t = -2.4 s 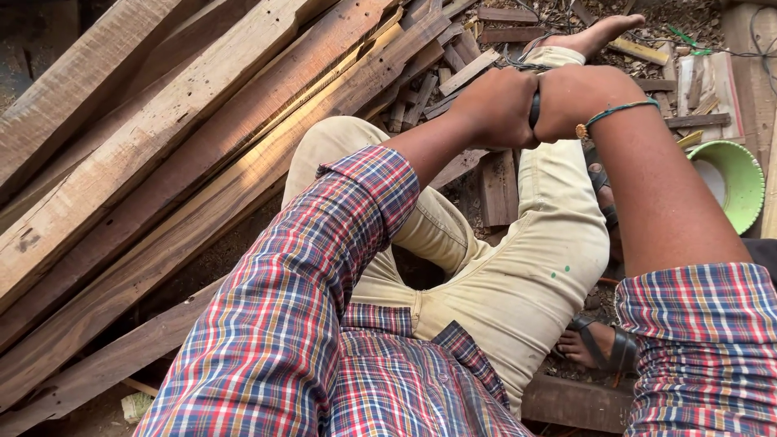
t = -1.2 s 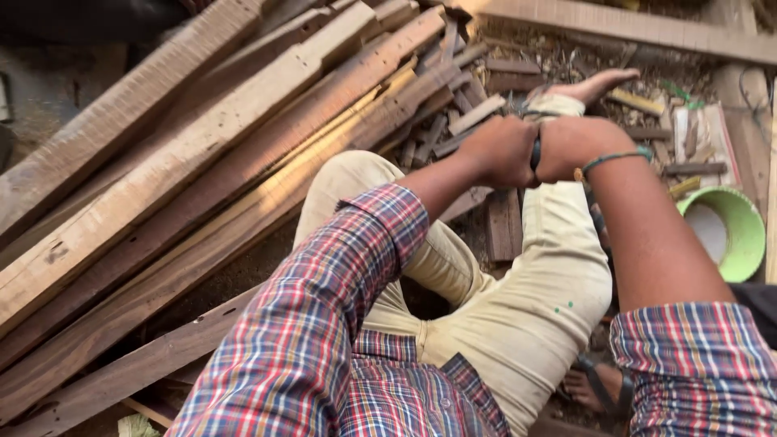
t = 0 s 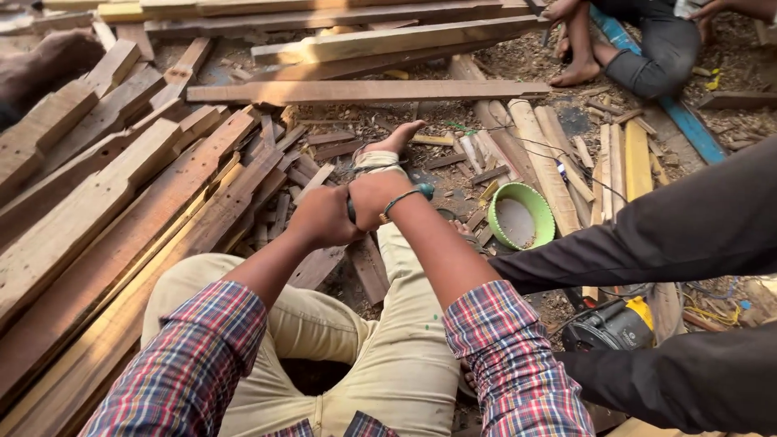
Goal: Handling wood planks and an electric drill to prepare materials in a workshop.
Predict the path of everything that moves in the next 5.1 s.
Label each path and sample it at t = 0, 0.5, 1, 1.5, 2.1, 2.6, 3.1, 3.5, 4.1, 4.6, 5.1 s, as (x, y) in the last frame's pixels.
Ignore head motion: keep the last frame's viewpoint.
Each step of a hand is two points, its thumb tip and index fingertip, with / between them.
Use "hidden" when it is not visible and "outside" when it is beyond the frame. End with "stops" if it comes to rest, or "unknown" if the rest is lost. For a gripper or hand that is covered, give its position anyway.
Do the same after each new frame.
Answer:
left hand: (364, 231)/(348, 211) (364, 232)/(348, 213) (361, 234)/(345, 211) (371, 231)/(350, 213) (370, 222)/(354, 204) (367, 220)/(352, 200) (367, 222)/(349, 206) (366, 221)/(349, 202) (365, 214)/(350, 198) (358, 220)/(336, 203) (359, 219)/(339, 202)
right hand: (373, 221)/(372, 213) (374, 220)/(373, 213) (370, 220)/(371, 214) (368, 232)/(368, 214) (385, 216)/(384, 204) (384, 213)/(381, 200) (377, 213)/(374, 199) (379, 213)/(380, 201) (371, 219)/(370, 202) stops

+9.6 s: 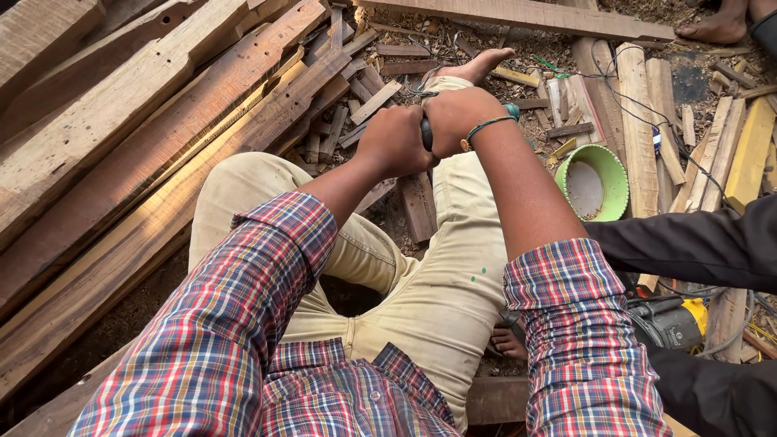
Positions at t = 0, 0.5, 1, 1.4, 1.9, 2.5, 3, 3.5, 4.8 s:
teal electric drill: (427, 132) (427, 134) (429, 135) (423, 134) (420, 137) (420, 141) (419, 149) (461, 132) hidden
grey-brown wooden plank: (100, 379) (100, 379) (100, 379) (100, 379) (100, 379) (100, 379) (100, 379) (100, 379) (76, 317)
left hand: (435, 154)/(416, 136) (435, 154)/(415, 137) (434, 156)/(417, 139) (431, 156)/(413, 134) (433, 154)/(408, 134) (431, 159)/(410, 135) (424, 164)/(404, 146) (454, 164)/(431, 125) (183, 279)/(153, 237)
right hand: (448, 148)/(448, 139) (444, 149)/(448, 139) (444, 151)/(448, 139) (441, 147)/(443, 137) (440, 151)/(443, 139) (438, 153)/(440, 140) (437, 150)/(435, 145) (483, 153)/(483, 141) unknown

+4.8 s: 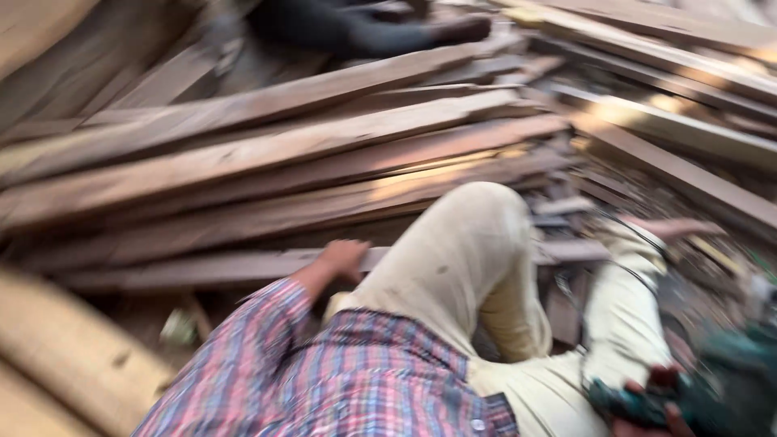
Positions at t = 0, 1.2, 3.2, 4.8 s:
grey-brown wooden plank: (316, 263) (345, 119) (259, 136) (259, 136)
light reddish-brown wooden plank: (680, 176) (680, 176) (733, 140) (318, 282)
left hand: (365, 285)/(366, 248) (288, 168)/(272, 105) (596, 131)/(598, 112) (252, 309)/(239, 262)

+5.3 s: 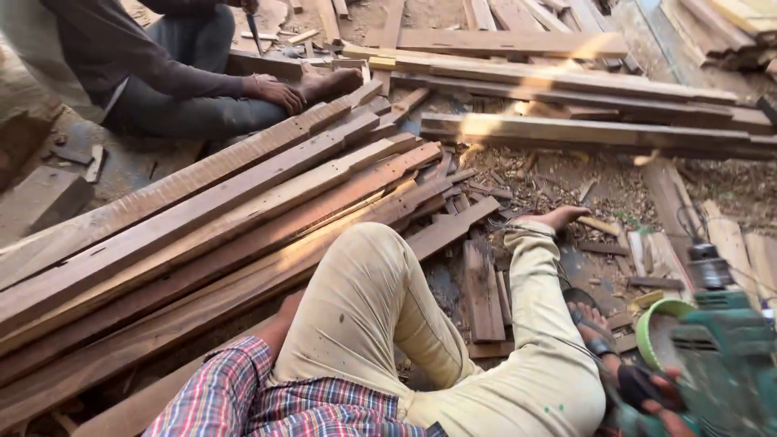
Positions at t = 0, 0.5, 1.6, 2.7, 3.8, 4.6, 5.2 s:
teal electric drill: (722, 358) hidden (550, 293) (561, 293) (556, 277) stops
light reddish-brown wooden plank: (225, 358) (235, 336) (259, 328) stops
left hand: (305, 313)/(299, 280) (306, 329)/(301, 307) (302, 302)/(307, 301) (534, 302)/(546, 287) (547, 290)/(540, 270) (544, 285)/(544, 265) (545, 285)/(543, 264)

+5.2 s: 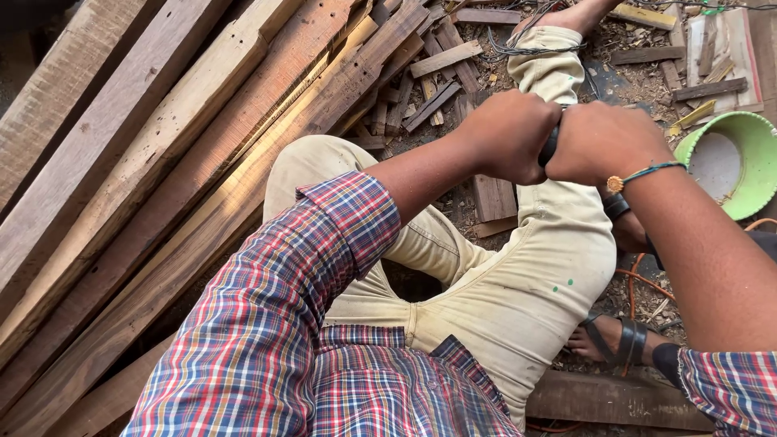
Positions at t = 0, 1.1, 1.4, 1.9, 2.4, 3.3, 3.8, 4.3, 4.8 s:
teal electric drill: (550, 143) (547, 135) (546, 133) (543, 136) (538, 130) (531, 120) (531, 117) (539, 118) (545, 121)
left hand: (539, 168)/(539, 134) (541, 160)/(540, 118) (542, 159)/(538, 115) (539, 159)/(535, 115) (539, 160)/(525, 123) (534, 148)/(517, 112) (536, 147)/(518, 111) (535, 150)/(525, 114) (544, 149)/(532, 110)
right hand: (566, 165)/(581, 151) (565, 151)/(579, 137) (567, 147)/(577, 137) (562, 151)/(569, 135) (554, 142)/(556, 133) (539, 129)/(544, 122) (538, 131)/(548, 118) (545, 130)/(553, 120) (559, 130)/(562, 123)

